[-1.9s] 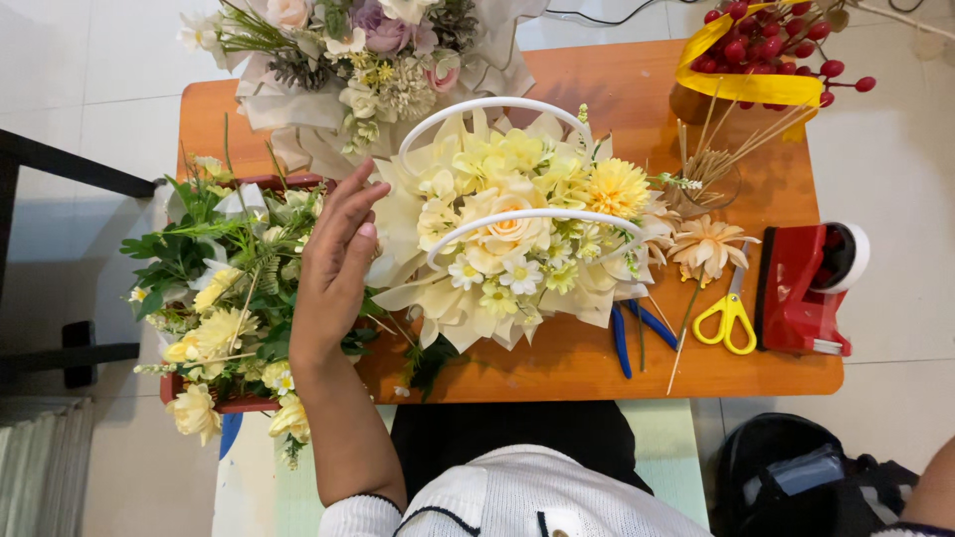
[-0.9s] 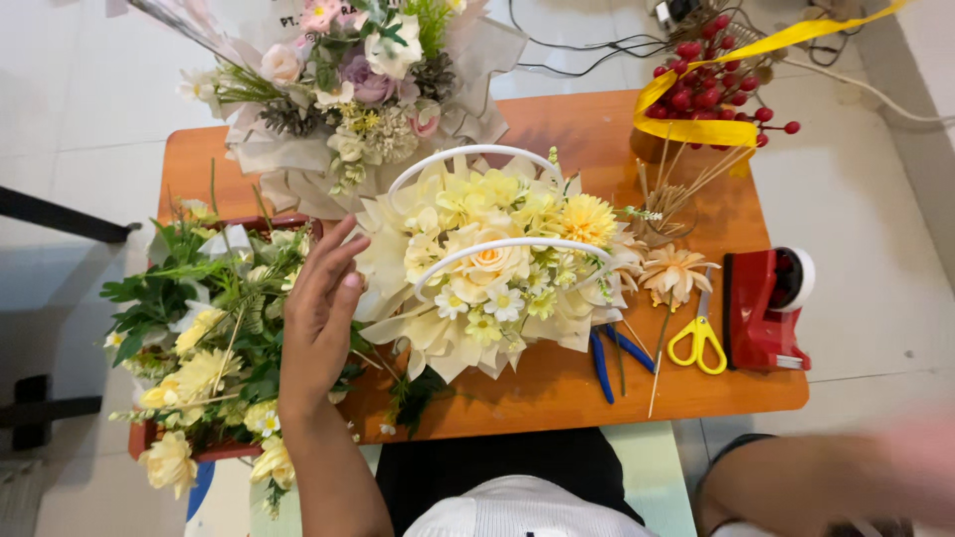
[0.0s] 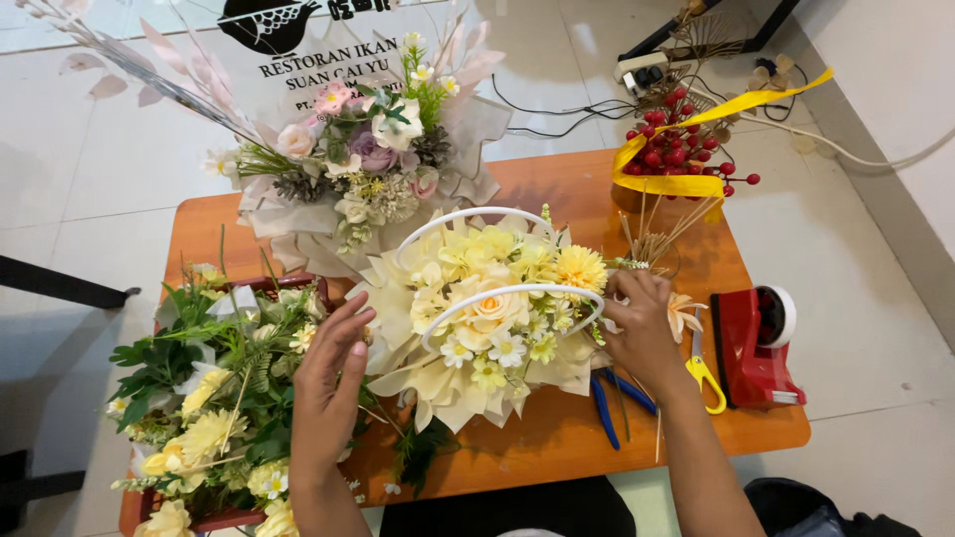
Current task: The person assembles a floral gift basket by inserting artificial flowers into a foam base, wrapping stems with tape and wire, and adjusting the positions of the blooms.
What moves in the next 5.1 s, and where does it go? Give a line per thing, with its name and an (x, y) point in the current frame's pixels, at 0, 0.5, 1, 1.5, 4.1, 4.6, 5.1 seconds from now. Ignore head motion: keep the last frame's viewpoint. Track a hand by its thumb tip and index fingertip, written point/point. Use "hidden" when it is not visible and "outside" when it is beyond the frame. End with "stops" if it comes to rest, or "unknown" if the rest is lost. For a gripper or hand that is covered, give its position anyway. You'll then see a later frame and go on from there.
left hand: (362, 344)/(377, 314) (427, 348)/(426, 335) (420, 338)/(419, 335) (421, 337)/(420, 333) outside/(71, 536) outside outside/(55, 530)
right hand: (594, 315)/(601, 318) (597, 333)/(601, 333) (593, 341)/(596, 342) (597, 339)/(599, 344) unknown

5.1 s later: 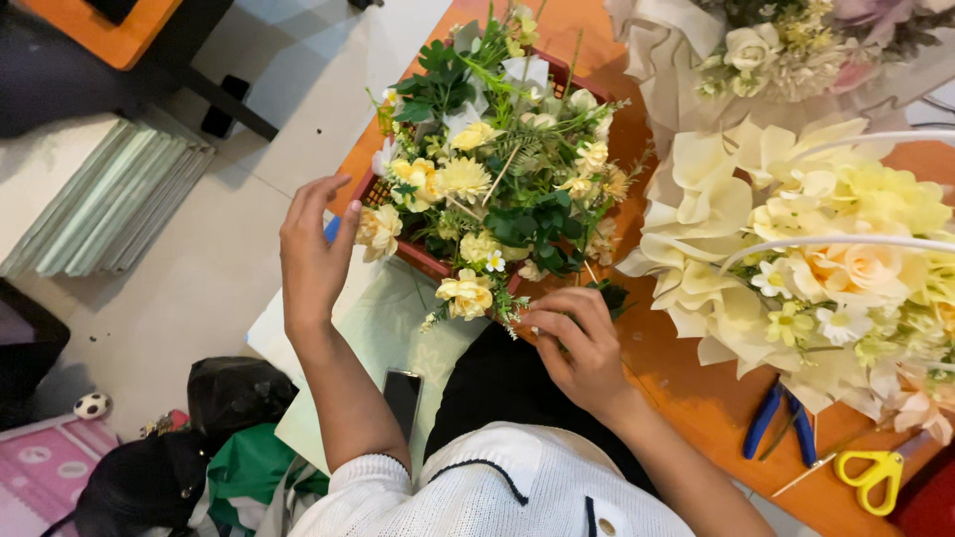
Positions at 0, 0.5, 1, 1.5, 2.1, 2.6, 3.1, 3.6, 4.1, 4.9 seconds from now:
yellow flower basket with white handles: (813, 265) (813, 265) (813, 265) (813, 265) (813, 265) (813, 265) (813, 265) (813, 265) (838, 281) (781, 280)
left hand: (354, 202)/(349, 176) (396, 191)/(400, 173) (398, 185)/(410, 161) (388, 161)/(392, 128) (467, 136)/(465, 117) (466, 182)/(471, 188) (529, 185)/(536, 173) (537, 180)/(547, 179) (554, 199)/(561, 197) (654, 231)/(646, 224)
right hand: (539, 320)/(520, 319) (582, 240)/(594, 192) (585, 240)/(573, 217) (556, 244)/(551, 213) (562, 240)/(563, 192) (568, 246)/(558, 214) (558, 291)/(546, 257) outside outside outside

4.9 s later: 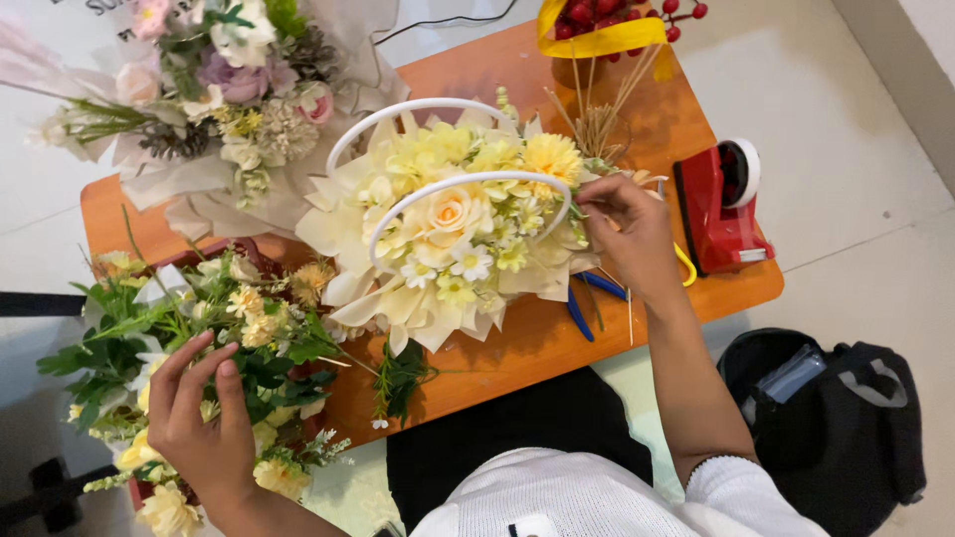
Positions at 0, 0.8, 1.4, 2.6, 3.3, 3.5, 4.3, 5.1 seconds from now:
yellow flower basket with white handles: (448, 227) (435, 227) (423, 229) (423, 237) (435, 231) (438, 230) (495, 199) (495, 199)
left hand: (222, 359)/(233, 348) (588, 342)/(603, 311) (597, 309)/(589, 259) (596, 338)/(614, 316) (329, 236)/(341, 193) (337, 237)/(345, 194) (199, 382)/(190, 370) (41, 473)/(46, 458)
right hand: (586, 209)/(580, 201) (579, 213)/(582, 208) (568, 220)/(570, 212) (539, 220)/(543, 218) (522, 228)/(526, 208) (554, 216)/(558, 201) (486, 366)/(470, 380) (306, 299)/(279, 274)

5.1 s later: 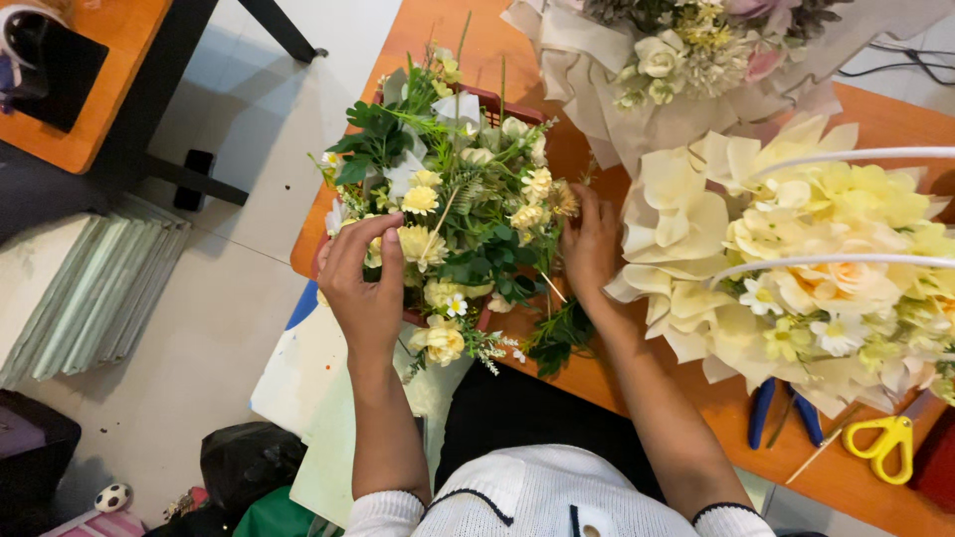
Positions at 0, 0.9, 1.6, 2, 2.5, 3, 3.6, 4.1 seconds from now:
peach pompom flower with white sprigs: (563, 198) (575, 256) (588, 270) (597, 258) (540, 246) (477, 186) (415, 188) (512, 178)
left hand: (391, 227)/(403, 218) (477, 230)/(490, 223) (510, 278)/(476, 214) (300, 268)/(263, 241) (351, 274)/(336, 240) (330, 276)/(315, 245) (320, 264)/(314, 236) (318, 259)/(312, 232)
right hand: (565, 219)/(572, 184) (586, 292)/(594, 299) (601, 309)/(630, 297) (617, 294)/(651, 279) (537, 266)/(584, 243) (488, 221)/(522, 230) (415, 268)/(408, 239) (513, 222)/(512, 220)

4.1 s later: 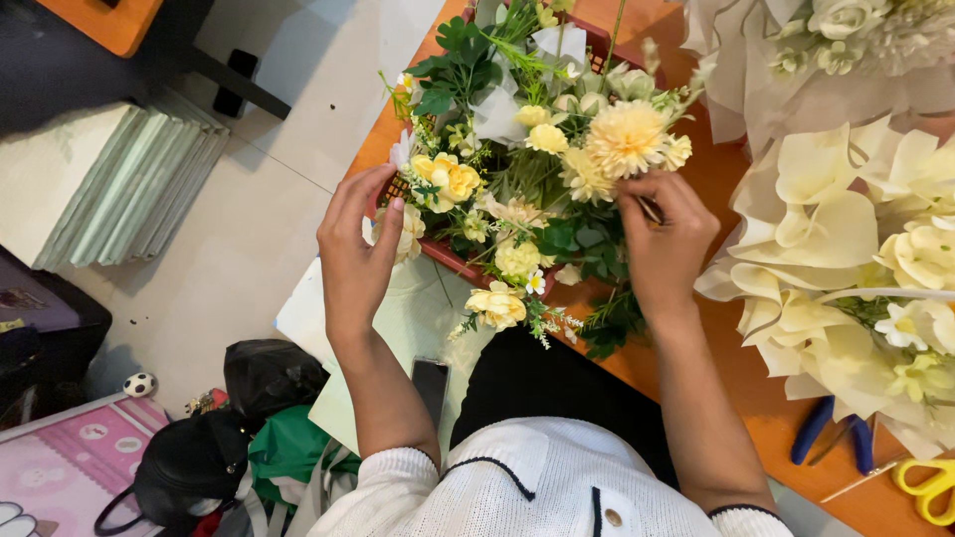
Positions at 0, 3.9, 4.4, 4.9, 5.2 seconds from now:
peach pompom flower with white sprigs: (625, 139) (575, 132) (575, 132) (597, 146) (611, 155)
right hand: (615, 190)/(618, 189) (660, 347)/(636, 342) (627, 166)/(615, 142) (526, 159)/(533, 150) (579, 181)/(583, 171)

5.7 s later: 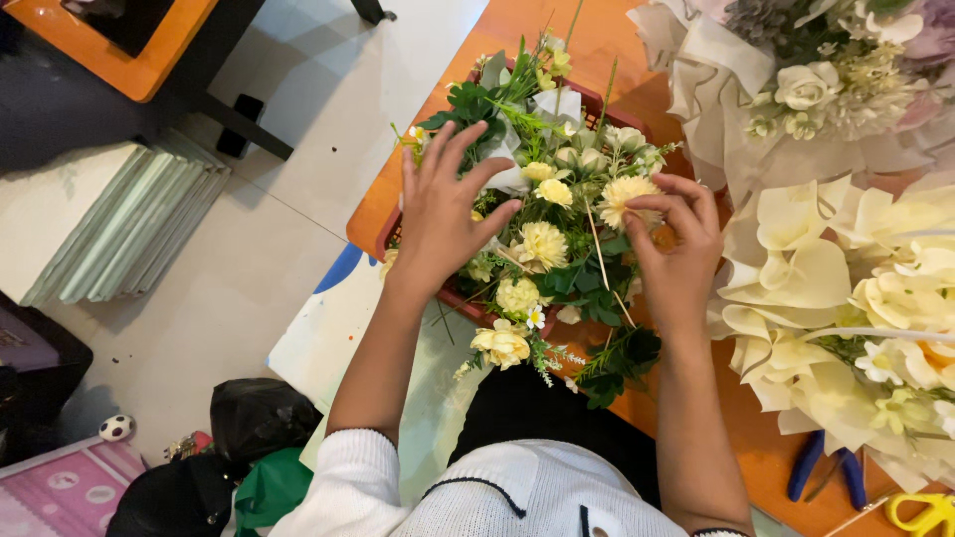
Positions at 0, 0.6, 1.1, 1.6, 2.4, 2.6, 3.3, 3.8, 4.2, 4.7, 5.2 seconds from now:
peach pompom flower with white sprigs: (630, 203) hidden hidden (609, 207) (684, 191) (685, 190) (658, 226) (684, 248) (739, 243) (690, 257) (680, 257)
white fabric flower: (504, 169) (460, 141) (458, 138) (501, 164) (503, 176) stops
left hand: (516, 204)/(510, 171) (452, 150)/(447, 145) (445, 144)/(443, 143) (506, 166)/(488, 126) (516, 167)/(527, 153) (534, 171)/(543, 161) (663, 231)/(677, 207) (710, 235)/(734, 178) (691, 267)/(726, 232) (699, 248)/(715, 200) (707, 205)/(705, 176)
right hand: (627, 215)/(632, 205) (542, 205)/(543, 188) (591, 213)/(587, 203) (617, 224)/(622, 183) (695, 208)/(711, 238) (696, 205)/(710, 242) (663, 253)/(664, 266) (700, 265)/(720, 216) (768, 262)/(783, 238) (726, 267)/(736, 238) (706, 276)/(727, 244)

